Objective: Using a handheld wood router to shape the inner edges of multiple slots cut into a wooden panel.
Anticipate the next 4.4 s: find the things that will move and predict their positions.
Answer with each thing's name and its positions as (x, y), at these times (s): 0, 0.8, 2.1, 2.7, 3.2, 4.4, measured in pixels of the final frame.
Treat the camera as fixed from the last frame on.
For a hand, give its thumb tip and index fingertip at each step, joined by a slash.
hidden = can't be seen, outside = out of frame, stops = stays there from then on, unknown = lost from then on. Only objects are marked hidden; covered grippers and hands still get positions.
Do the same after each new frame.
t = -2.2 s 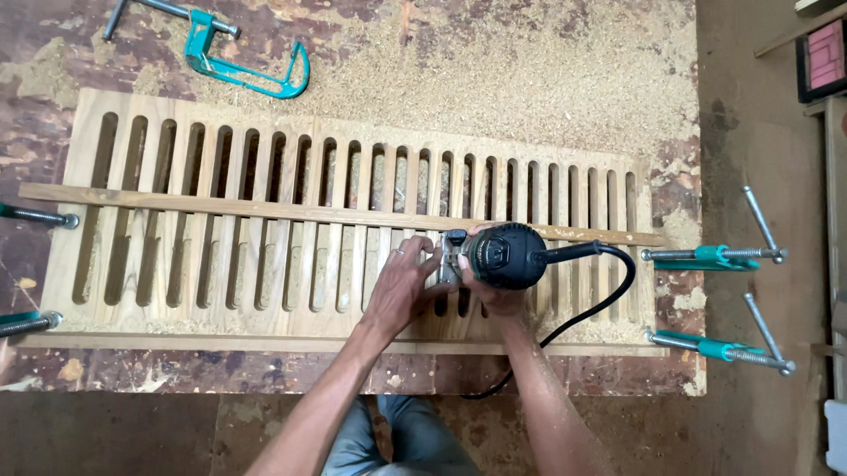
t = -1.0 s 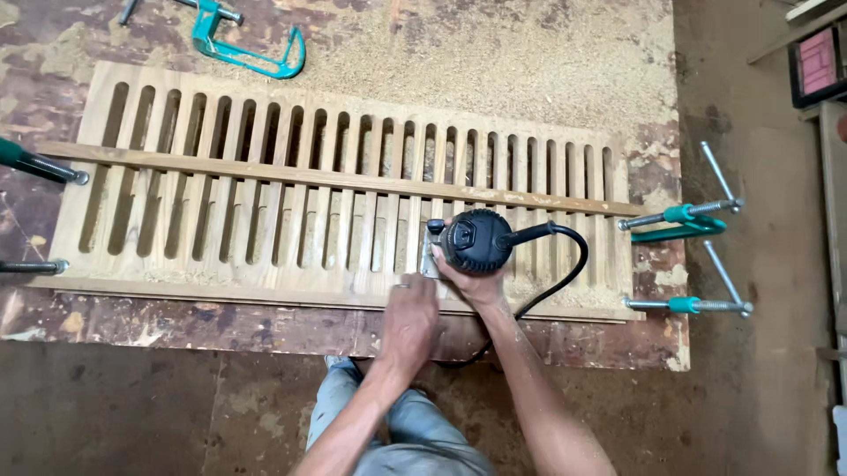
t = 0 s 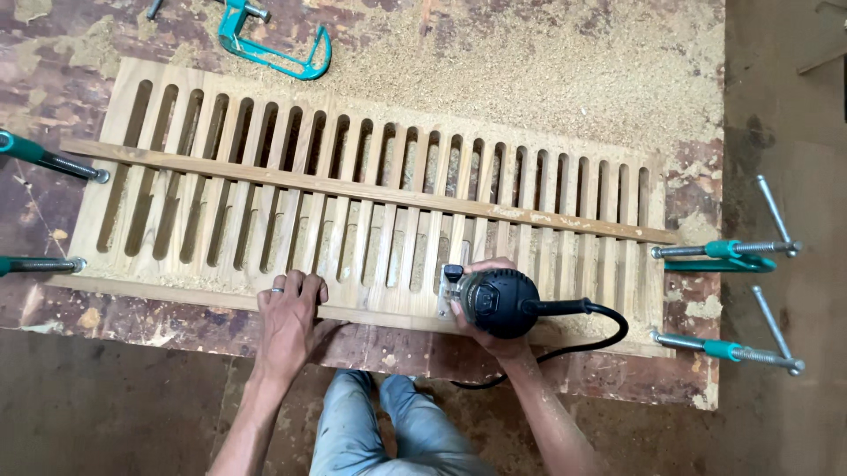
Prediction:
black and teal corded trim router: (490, 300) (487, 235) (486, 300) (489, 238) (499, 236) (491, 199)
left hand: (333, 331)/(319, 305) (385, 331)/(362, 297) (440, 335)/(437, 308) (437, 284)/(438, 261) (449, 273)/(446, 258) (451, 288)/(440, 276)
right hand: (453, 303)/(474, 272) (455, 242)/(476, 209) (454, 302)/(495, 273) (454, 246)/(485, 217) (453, 239)/(480, 216) (462, 190)/(479, 184)

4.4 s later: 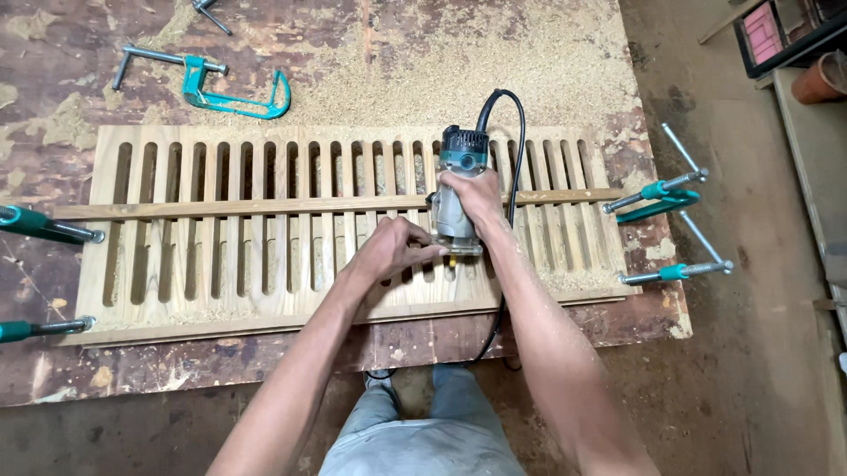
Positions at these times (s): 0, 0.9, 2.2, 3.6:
black and teal corded trim router: (461, 188) (480, 202) (495, 242) (493, 214)
left hand: (443, 265)/(430, 259) (473, 280)/(455, 280) (461, 283)/(452, 268) (460, 257)/(452, 242)
right hand: (434, 185)/(448, 178) (453, 200)/(468, 193) (460, 236)/(472, 232) (460, 226)/(485, 195)

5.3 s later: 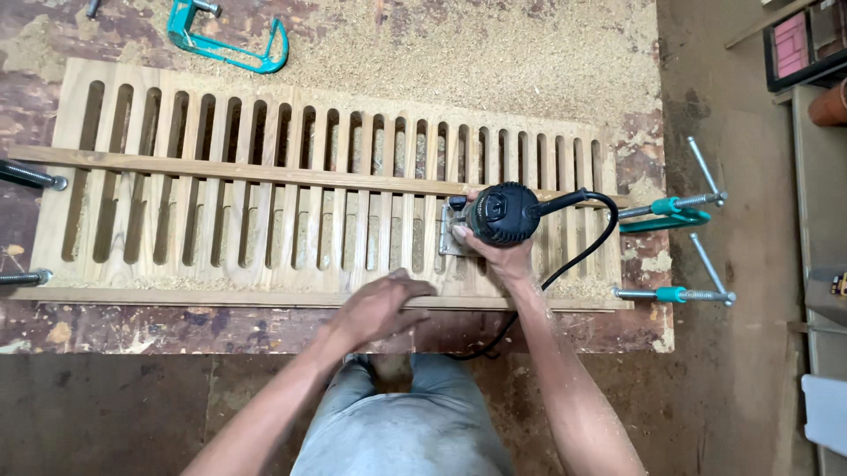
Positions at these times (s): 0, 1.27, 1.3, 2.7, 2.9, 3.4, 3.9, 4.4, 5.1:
black and teal corded trim router: (494, 218) (493, 226) (493, 226) (492, 262) (493, 268) (491, 272) (488, 259) (488, 209) (489, 243)
left hand: (429, 323)/(435, 301) (416, 320)/(413, 298) (406, 318)/(401, 296) (441, 319)/(443, 240) (443, 317)/(444, 243) (430, 300)/(438, 245) (429, 313)/(438, 235) (453, 277)/(439, 223) (437, 275)/(435, 231)
right hand: (452, 229)/(473, 202) (450, 230)/(468, 214) (449, 232)/(467, 216) (454, 272)/(470, 250) (454, 275)/(472, 255) (454, 267)/(469, 251) (449, 255)/(466, 238) (449, 211)/(467, 195) (452, 242)/(467, 226)

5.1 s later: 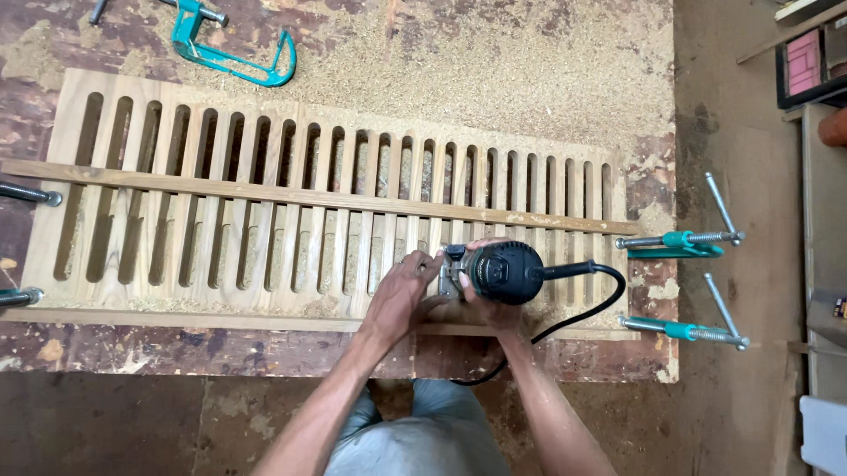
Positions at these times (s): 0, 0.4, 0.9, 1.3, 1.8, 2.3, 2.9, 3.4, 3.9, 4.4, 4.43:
black and teal corded trim router: (495, 272) (495, 238) (499, 251) (501, 294) (500, 260) (499, 294) (495, 300) (496, 271) (493, 293) stops
left hand: (439, 302)/(440, 257) (443, 273)/(447, 233) (469, 322)/(453, 248) (441, 343)/(445, 284) (423, 347)/(424, 328) (442, 354)/(444, 268) (444, 350)/(444, 272) (433, 280)/(445, 251) (446, 241)/(466, 233) (449, 222)/(459, 209) (441, 223)/(449, 209)
right hand: (457, 271)/(473, 255) (455, 242)/(472, 229) (456, 259)/(483, 234) (455, 300)/(471, 287) (454, 269)/(476, 251) (458, 301)/(475, 283) (457, 303)/(470, 284) (451, 265)/(470, 258) (454, 289)/(474, 268) (454, 287)/(471, 264) (454, 284)/(471, 262)

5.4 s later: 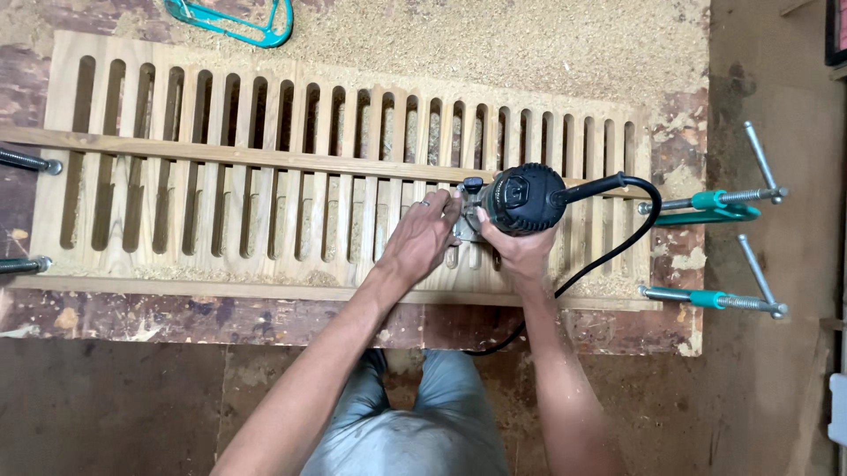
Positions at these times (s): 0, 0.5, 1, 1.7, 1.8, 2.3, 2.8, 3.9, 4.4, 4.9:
black and teal corded trim router: (513, 202) (510, 263) (506, 264) (511, 199) (511, 201) (511, 244) (511, 232) (501, 178) (520, 185) (534, 205)
left hand: (458, 246)/(458, 209) (452, 289)/(451, 255) (451, 287)/(450, 253) (465, 242)/(460, 200) (465, 242)/(460, 202) (458, 273)/(457, 237) (461, 280)/(453, 237) (481, 261)/(464, 245) (495, 267)/(472, 240) (494, 285)/(481, 246)
right hand: (464, 203)/(519, 182) (456, 262)/(481, 260) (448, 261)/(471, 253) (463, 209)/(483, 189) (467, 207)/(487, 185) (470, 248)/(491, 222) (471, 238)/(483, 224) (473, 169)/(485, 161) (488, 176)/(506, 167) (493, 207)/(510, 195)

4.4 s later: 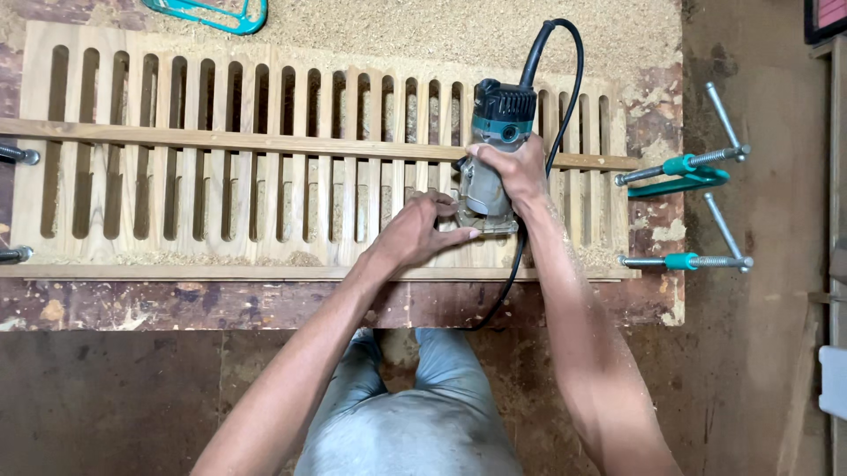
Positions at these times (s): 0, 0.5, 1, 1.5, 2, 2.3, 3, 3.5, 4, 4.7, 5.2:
black and teal corded trim router: (495, 156) (509, 175) (513, 204) (512, 202) (513, 197) (513, 191) (513, 175) (521, 174) (518, 190) (517, 194) (518, 216)
left hand: (473, 237)/(452, 214) (474, 255)/(461, 219) (462, 263)/(458, 221) (423, 190)/(437, 196) (462, 239)/(458, 197) (464, 232)/(458, 193) (466, 217)/(458, 181) (473, 216)/(464, 182) (471, 232)/(462, 196) (480, 294)/(463, 204) (479, 292)/(462, 224)
right hand: (463, 148)/(480, 139) (469, 178)/(485, 166) (476, 213)/(492, 190) (472, 210)/(487, 190) (468, 198)/(487, 178) (463, 189)/(486, 174) (472, 179)/(488, 158) (472, 180)/(500, 149) (475, 195)/(499, 168) (467, 194)/(497, 176) (476, 220)/(493, 208)

